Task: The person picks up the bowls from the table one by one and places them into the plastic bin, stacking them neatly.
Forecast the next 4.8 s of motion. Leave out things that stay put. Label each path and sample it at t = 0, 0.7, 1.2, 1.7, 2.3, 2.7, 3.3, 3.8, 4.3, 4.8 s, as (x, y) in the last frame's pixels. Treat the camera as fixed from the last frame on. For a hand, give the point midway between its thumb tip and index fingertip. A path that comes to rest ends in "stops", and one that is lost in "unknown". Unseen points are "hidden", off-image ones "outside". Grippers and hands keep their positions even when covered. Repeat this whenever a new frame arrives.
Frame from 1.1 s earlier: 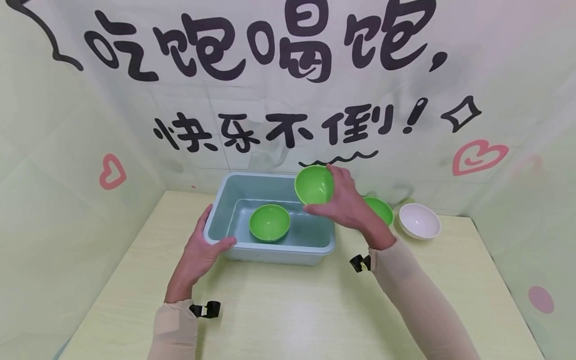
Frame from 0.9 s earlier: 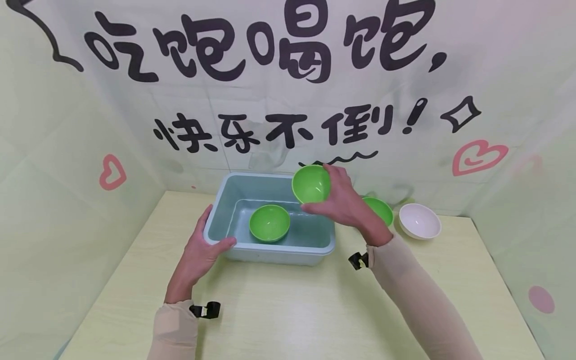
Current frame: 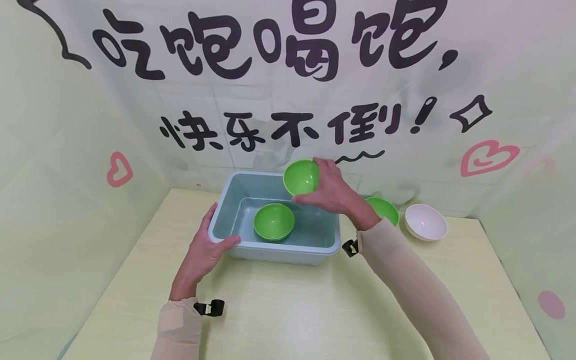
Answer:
green bowl: (301, 179) (293, 173) (284, 177) (274, 182) (267, 184) (261, 192) (263, 207) (266, 211) (268, 214) (271, 220)
right hand: (296, 178) (288, 173) (278, 177) (268, 182) (261, 182) (255, 191) (255, 206) (259, 209) (261, 212) (264, 217)

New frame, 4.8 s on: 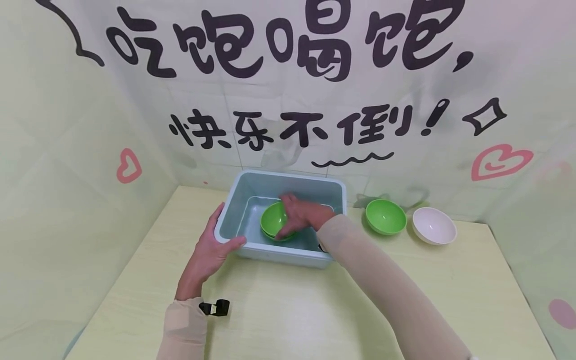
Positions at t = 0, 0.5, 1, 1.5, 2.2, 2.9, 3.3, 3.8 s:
right hand: (270, 217) (271, 217) (267, 200) (273, 183) (302, 160) (348, 166) (367, 176) (377, 194)

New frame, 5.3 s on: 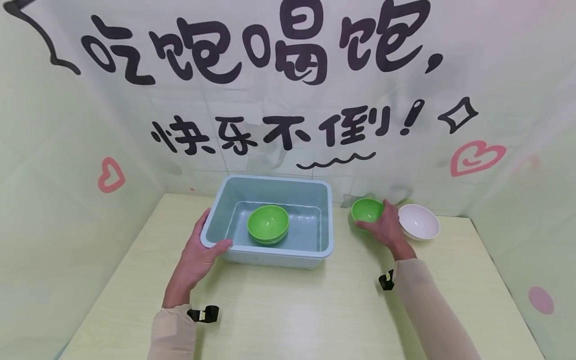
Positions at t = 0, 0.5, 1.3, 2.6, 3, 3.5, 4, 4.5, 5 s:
green bowl: (368, 212) (367, 212) (367, 212) (370, 193) (368, 182) (357, 173) (331, 168) (305, 176) (285, 185)
right hand: (363, 211) (362, 213) (361, 212) (365, 193) (362, 182) (350, 171) (324, 167) (299, 174) (278, 183)

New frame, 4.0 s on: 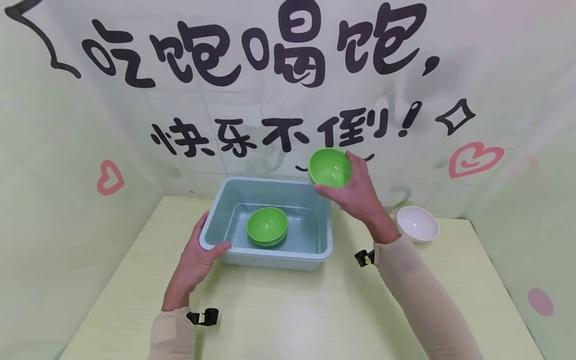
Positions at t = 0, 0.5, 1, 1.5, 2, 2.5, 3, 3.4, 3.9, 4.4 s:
green bowl: (329, 169) (305, 177) (284, 186) (270, 182) (264, 176) (260, 177) (254, 192) (253, 209) (260, 212) (260, 216)
right hand: (323, 168) (298, 176) (277, 185) (266, 180) (258, 174) (255, 175) (248, 192) (246, 207) (253, 209) (254, 213)

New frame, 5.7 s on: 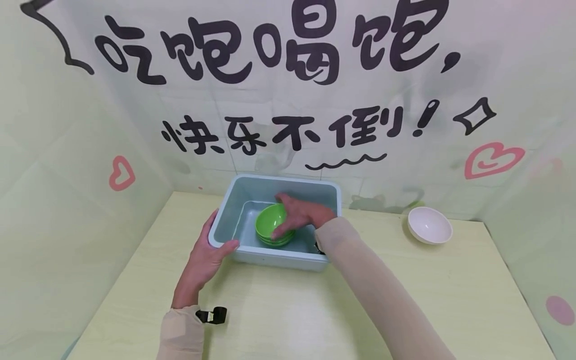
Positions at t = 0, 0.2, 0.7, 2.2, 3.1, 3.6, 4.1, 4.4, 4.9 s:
right hand: (266, 215) (264, 206) (257, 195) (360, 185) (411, 202) (420, 212) (431, 219) (435, 224) (429, 230)

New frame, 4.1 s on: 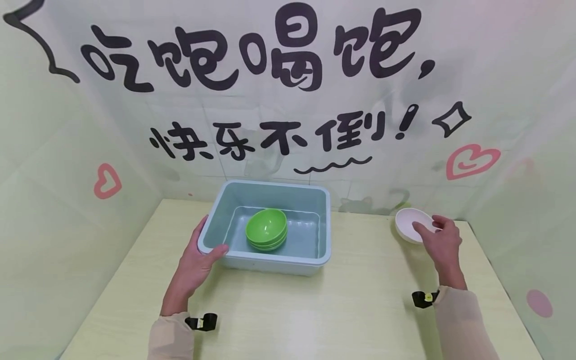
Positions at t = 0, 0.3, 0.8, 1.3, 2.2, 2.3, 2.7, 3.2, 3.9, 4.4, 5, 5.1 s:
white bowl: (415, 225) (415, 225) (416, 225) (416, 224) (415, 223) (415, 224) (418, 222) (416, 211) (408, 196) (393, 185) (366, 183) (359, 183)
right hand: (416, 219) (420, 224) (415, 230) (412, 230) (411, 228) (411, 228) (412, 225) (411, 213) (405, 198) (390, 186) (362, 185) (356, 185)

